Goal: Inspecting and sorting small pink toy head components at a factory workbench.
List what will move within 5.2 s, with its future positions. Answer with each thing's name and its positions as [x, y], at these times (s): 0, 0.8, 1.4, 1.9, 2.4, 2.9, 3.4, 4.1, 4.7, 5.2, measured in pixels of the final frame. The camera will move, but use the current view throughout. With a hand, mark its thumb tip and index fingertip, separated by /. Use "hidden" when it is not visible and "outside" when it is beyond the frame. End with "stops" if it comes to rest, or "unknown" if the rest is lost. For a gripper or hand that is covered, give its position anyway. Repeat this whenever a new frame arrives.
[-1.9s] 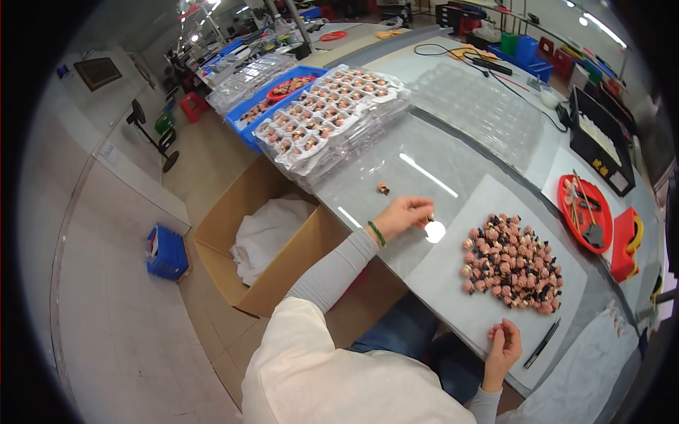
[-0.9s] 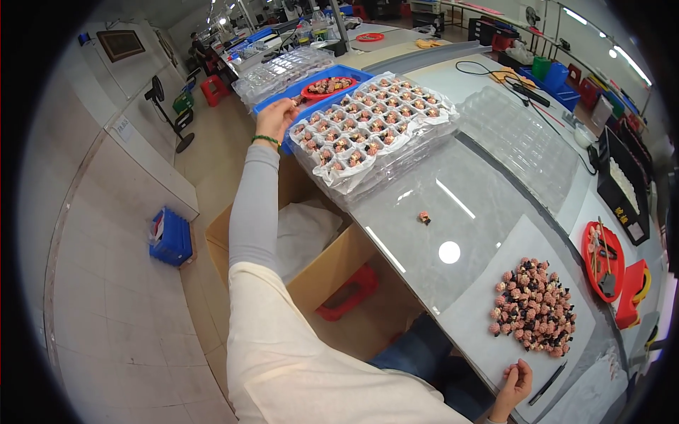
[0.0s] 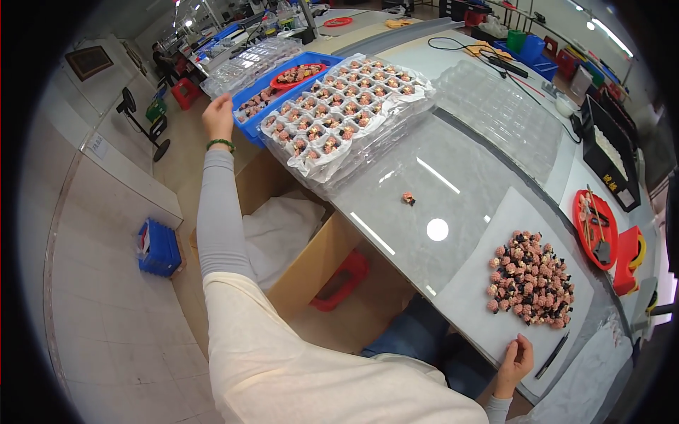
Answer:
red plate of pink toy figures: [298, 75] [292, 74] [296, 81] [296, 57] [428, 126] [461, 184] [458, 186] [474, 196] stops
small pink-headed toy figure: hidden hidden hidden hidden hidden hidden hidden [559, 323] [556, 325] [524, 333]
left hand: [221, 104]/[214, 98] [265, 92]/[263, 94] [278, 93]/[278, 97] [269, 74]/[270, 79] [371, 131]/[372, 135] [430, 199]/[430, 201] [436, 202]/[437, 207] [522, 325]/[501, 346] [520, 329]/[504, 345] [523, 325]/[529, 324]
right hand: [515, 344]/[517, 337] [500, 352]/[505, 344] [492, 371]/[496, 365] [497, 361]/[501, 354] [497, 349]/[500, 343] [497, 360]/[501, 355] [498, 359]/[502, 354] [547, 363]/[557, 353] [554, 329]/[563, 322] [533, 336]/[530, 326]

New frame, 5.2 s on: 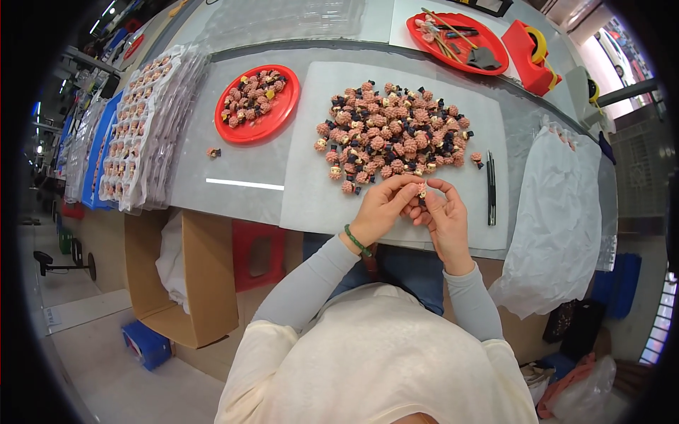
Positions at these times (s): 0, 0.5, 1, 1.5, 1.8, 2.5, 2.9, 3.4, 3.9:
small pink-headed toy figure: [421, 193] [419, 195] [416, 194] [417, 194] [415, 192] hidden hidden hidden [400, 191]
small pink-headed toy figure: [476, 159] [476, 159] [476, 159] [476, 159] [476, 159] [470, 167] [417, 191] stops
right hand: [434, 191]/[428, 181] [428, 201]/[427, 181] [421, 206]/[424, 182] [417, 209]/[434, 186] [420, 206]/[433, 187] [468, 172]/[474, 160] [426, 194]/[423, 181] [423, 204]/[430, 181] [424, 205]/[434, 185]

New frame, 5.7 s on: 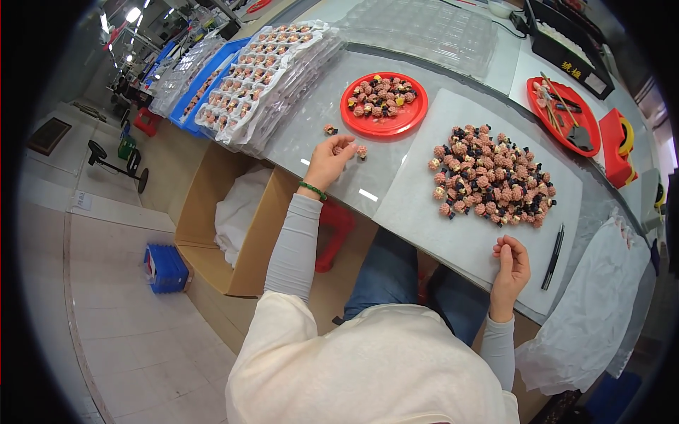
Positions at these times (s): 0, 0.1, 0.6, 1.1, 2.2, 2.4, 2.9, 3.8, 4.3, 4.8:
small pink-headed toy figure: [337, 151] [342, 151] [451, 226] [464, 243] hidden hidden hidden hidden hidden hidden
small pink-headed toy figure: [361, 153] [361, 154] [471, 230] [482, 247] hidden hidden [647, 254] [631, 253] [631, 257] [634, 251]
left hand: [355, 145]/[356, 141] [360, 147]/[360, 142] [462, 229]/[469, 218] [476, 252]/[485, 237] [480, 261]/[485, 243] [493, 269]/[502, 249] [478, 258]/[488, 254] stops
right hand: [507, 247]/[505, 237] [507, 248]/[505, 238] [484, 254]/[496, 238] [479, 260]/[495, 244] [478, 273]/[490, 254] [524, 282]/[535, 265] [640, 253]/[647, 243] [635, 256]/[636, 248] [634, 259]/[631, 262] [652, 253]/[646, 259]

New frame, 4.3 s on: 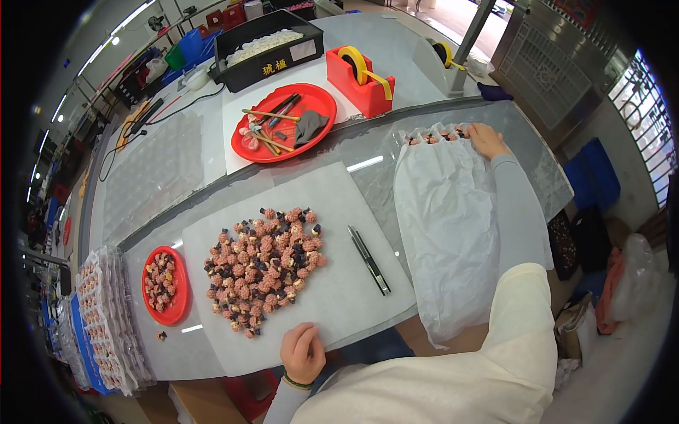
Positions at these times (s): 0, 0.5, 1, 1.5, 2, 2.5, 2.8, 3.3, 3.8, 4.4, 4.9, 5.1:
left hand: [311, 335]/[314, 329] [311, 333]/[313, 327] [318, 411]/[327, 393] [309, 333]/[307, 324] [316, 325]/[312, 320] [372, 341]/[367, 345] [346, 318]/[343, 319] [338, 312]/[336, 312] [320, 352]/[329, 346] [338, 416]/[342, 412] [345, 367]/[352, 374] [350, 371]/[356, 377]
right hand: [470, 128]/[471, 132] [480, 103]/[481, 113] [405, 193]/[414, 194] [306, 311]/[301, 303] [306, 308]/[300, 303] [290, 255]/[287, 248] [280, 229]/[277, 225] [269, 220]/[265, 215] [246, 422]/[230, 423] outside outside outside

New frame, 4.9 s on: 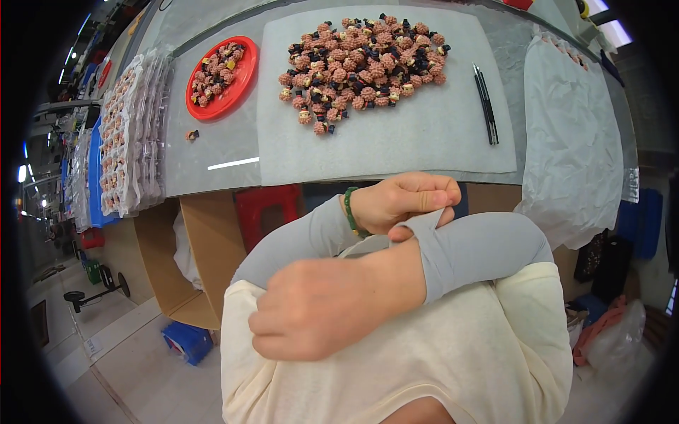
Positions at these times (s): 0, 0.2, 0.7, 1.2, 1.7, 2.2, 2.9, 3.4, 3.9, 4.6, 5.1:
left hand: [446, 192]/[446, 208] [453, 198]/[449, 213] [404, 256]/[414, 245] [418, 259]/[419, 250] [442, 202]/[448, 211] [420, 125]/[424, 123] [431, 121]/[426, 116] [403, 70]/[412, 73] [427, 109]/[431, 102] [427, 218]/[441, 208] [417, 261]/[424, 257]
right hand: [290, 336]/[290, 329] [264, 300]/[253, 295] [293, 328]/[290, 321] [297, 326]/[293, 320] [261, 277]/[246, 280] outside [366, 7]/[361, 4] [375, 7]/outside [374, 1]/outside [306, 285]/[306, 283] [305, 343]/[311, 333]

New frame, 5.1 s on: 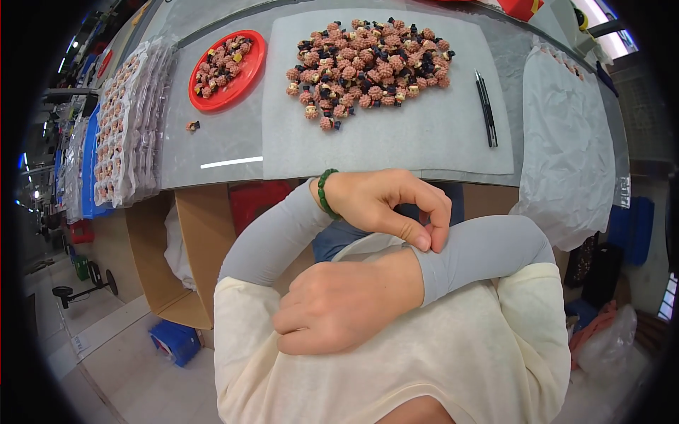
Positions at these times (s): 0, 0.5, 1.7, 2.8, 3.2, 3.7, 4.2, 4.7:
black pen-shaped craft knife: [486, 108] [486, 108] [489, 102] [491, 93] stops
left hand: [428, 250]/[433, 247] [443, 229]/[435, 226] [415, 166]/[422, 163] [396, 119]/[409, 110] stops
right hand: [310, 338]/[317, 326] [299, 344]/[314, 330] [485, 107]/[488, 90] [424, 138]/[421, 119] [424, 136]/[420, 119] [415, 140]/[420, 116] [419, 140]/[417, 116] [413, 142]/[425, 115]

